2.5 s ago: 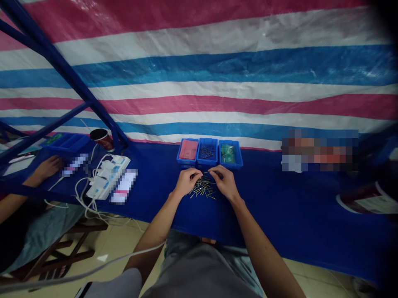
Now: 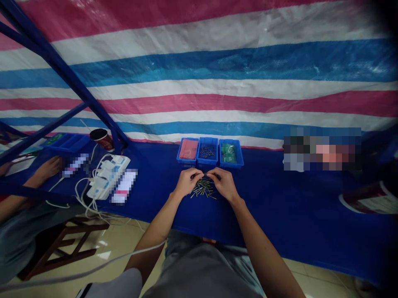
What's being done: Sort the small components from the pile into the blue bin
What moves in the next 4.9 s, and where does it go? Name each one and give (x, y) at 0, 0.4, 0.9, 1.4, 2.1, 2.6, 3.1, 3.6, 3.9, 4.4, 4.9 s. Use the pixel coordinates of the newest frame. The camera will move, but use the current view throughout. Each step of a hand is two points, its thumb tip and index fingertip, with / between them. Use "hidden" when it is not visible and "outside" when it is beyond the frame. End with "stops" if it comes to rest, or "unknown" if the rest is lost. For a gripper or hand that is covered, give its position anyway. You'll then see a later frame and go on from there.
right hand: (208, 174)/(206, 176) (210, 173)/(208, 175) (209, 174)/(207, 176) (206, 176)/(205, 179) (208, 170)/(213, 182) (230, 159)/(227, 155) (214, 179)/(214, 179) (214, 182)/(215, 184) (215, 180)/(215, 182) (210, 178)/(208, 179) (209, 179)/(205, 179)

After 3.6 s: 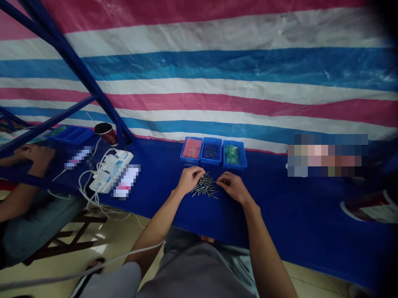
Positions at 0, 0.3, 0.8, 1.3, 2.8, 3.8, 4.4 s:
right hand: (217, 181)/(217, 184) (218, 179)/(217, 182) (213, 177)/(211, 179) (212, 178)/(208, 179) (213, 176)/(210, 175) (215, 175)/(214, 182) (215, 175)/(214, 180)

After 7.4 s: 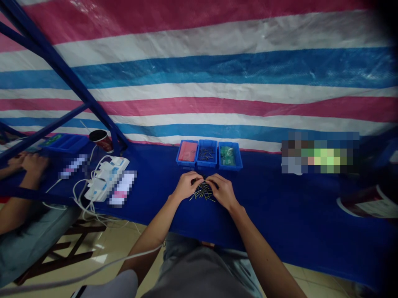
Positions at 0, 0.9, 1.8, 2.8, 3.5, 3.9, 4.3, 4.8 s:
small thin metal component: (205, 180) (205, 180) (205, 180) (206, 179) (205, 177) (203, 172) (209, 152) hidden
left hand: (204, 179)/(204, 182) (205, 180)/(205, 182) (205, 180)/(205, 182) (205, 179)/(204, 181) (203, 177)/(202, 179) (199, 174)/(200, 174) (206, 155)/(205, 146) (194, 174)/(196, 172)
right hand: (208, 180)/(205, 182) (208, 179)/(208, 185) (209, 179)/(208, 183) (210, 178)/(210, 184) (210, 178)/(207, 178) (215, 176)/(212, 177) (216, 176)/(213, 177) (212, 180)/(208, 180)

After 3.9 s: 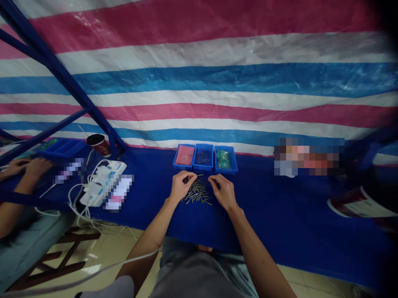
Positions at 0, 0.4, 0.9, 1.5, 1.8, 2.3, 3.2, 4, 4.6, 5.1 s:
small thin metal component: (200, 175) (205, 156) hidden hidden hidden hidden hidden hidden hidden hidden
left hand: (196, 177)/(196, 177) (202, 158)/(201, 150) (190, 178)/(192, 175) (178, 187)/(181, 184) (176, 189)/(178, 187) (179, 185)/(180, 184) (205, 181)/(206, 180) (202, 183)/(203, 182) stops

